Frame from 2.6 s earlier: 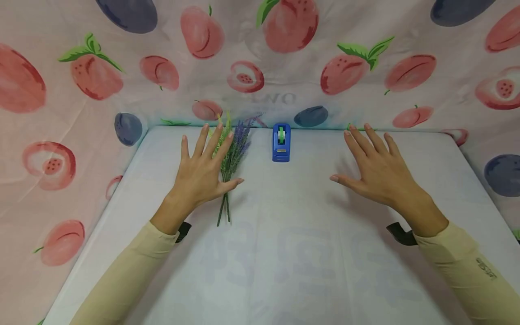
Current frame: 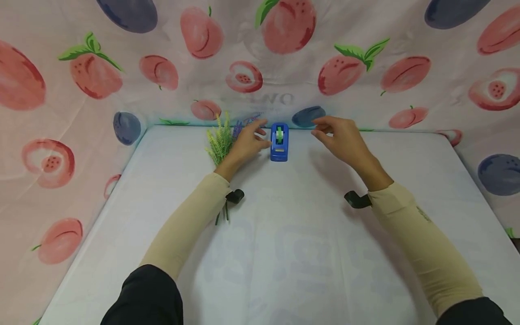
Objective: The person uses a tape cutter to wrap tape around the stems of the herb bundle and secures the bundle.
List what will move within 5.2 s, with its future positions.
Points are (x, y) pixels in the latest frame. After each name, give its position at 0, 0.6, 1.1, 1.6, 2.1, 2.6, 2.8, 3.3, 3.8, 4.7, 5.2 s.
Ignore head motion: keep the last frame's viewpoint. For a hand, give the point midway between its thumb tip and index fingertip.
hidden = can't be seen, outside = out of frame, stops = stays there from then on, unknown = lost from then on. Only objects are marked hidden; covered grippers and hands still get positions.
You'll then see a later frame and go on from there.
right hand: (313, 129) (305, 129) (295, 129) (282, 128) (276, 129) (279, 124) (279, 126) (277, 127) (277, 128) (276, 126) (280, 124)

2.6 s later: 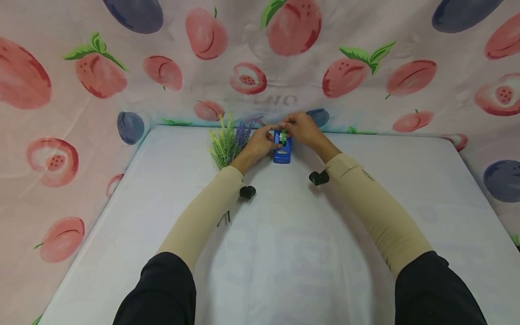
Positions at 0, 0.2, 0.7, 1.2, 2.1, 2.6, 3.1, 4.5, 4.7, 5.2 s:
right hand: (282, 126) (282, 128) (281, 129) (280, 130) (279, 128) (283, 125) (285, 127) (292, 129) (289, 132) (289, 137)

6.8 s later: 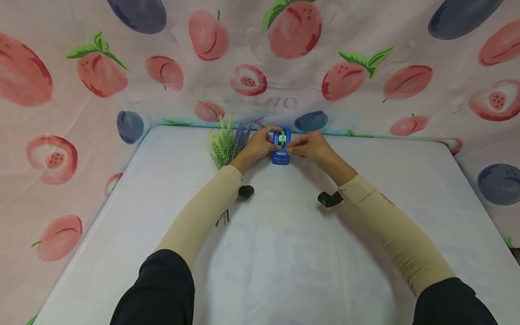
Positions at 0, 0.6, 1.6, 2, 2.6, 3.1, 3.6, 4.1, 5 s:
clear tape strip: (282, 148) (282, 149) (282, 150) (282, 152) (282, 153) (282, 154) (282, 156) stops
right hand: (289, 149) (290, 148) (289, 150) (288, 156) (287, 159) (286, 163) (285, 165) (285, 168) (284, 174)

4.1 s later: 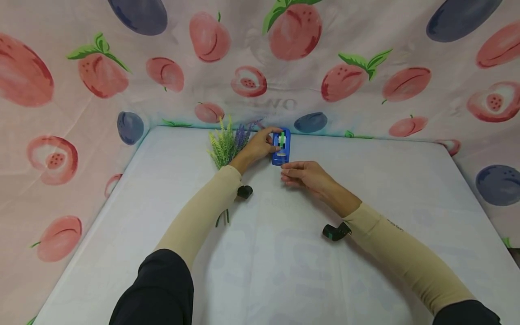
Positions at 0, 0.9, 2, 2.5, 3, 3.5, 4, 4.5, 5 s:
clear tape strip: (281, 158) (281, 160) (281, 166) (280, 170) (279, 173) stops
left hand: (283, 140) (282, 141) (282, 140) (282, 140) (283, 140) (277, 140) (258, 148) (239, 160) (234, 184)
right hand: (285, 169) (283, 175) (282, 185) (279, 192) (277, 200) (281, 202) stops

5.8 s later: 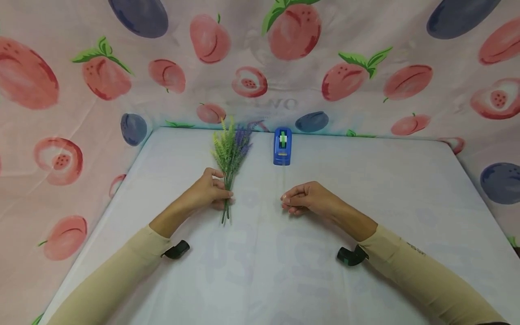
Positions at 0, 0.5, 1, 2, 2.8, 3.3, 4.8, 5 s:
yellow and purple artificial herb bundle: (230, 162) (231, 163) (243, 160) (324, 166) (334, 184) (338, 182) (340, 188) (340, 186)
left hand: (230, 184) (230, 189) (239, 195) (279, 189) (281, 193) (281, 189) (277, 188) (276, 187)
right hand: (285, 201) (286, 201) (284, 201) (283, 201) (288, 191) (291, 184) (292, 189) (292, 189)

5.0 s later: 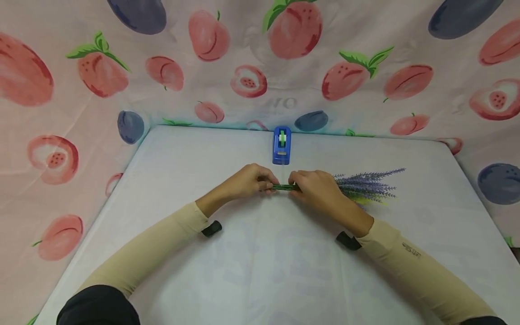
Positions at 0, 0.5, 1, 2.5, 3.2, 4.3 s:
yellow and purple artificial herb bundle: (341, 187) (342, 188) (339, 183) (339, 181) (338, 174) (336, 170)
left hand: (276, 186) (274, 188) (274, 187) (273, 178) (272, 177) (273, 172)
right hand: (292, 189) (293, 189) (293, 186) (291, 179) (290, 175) (291, 173)

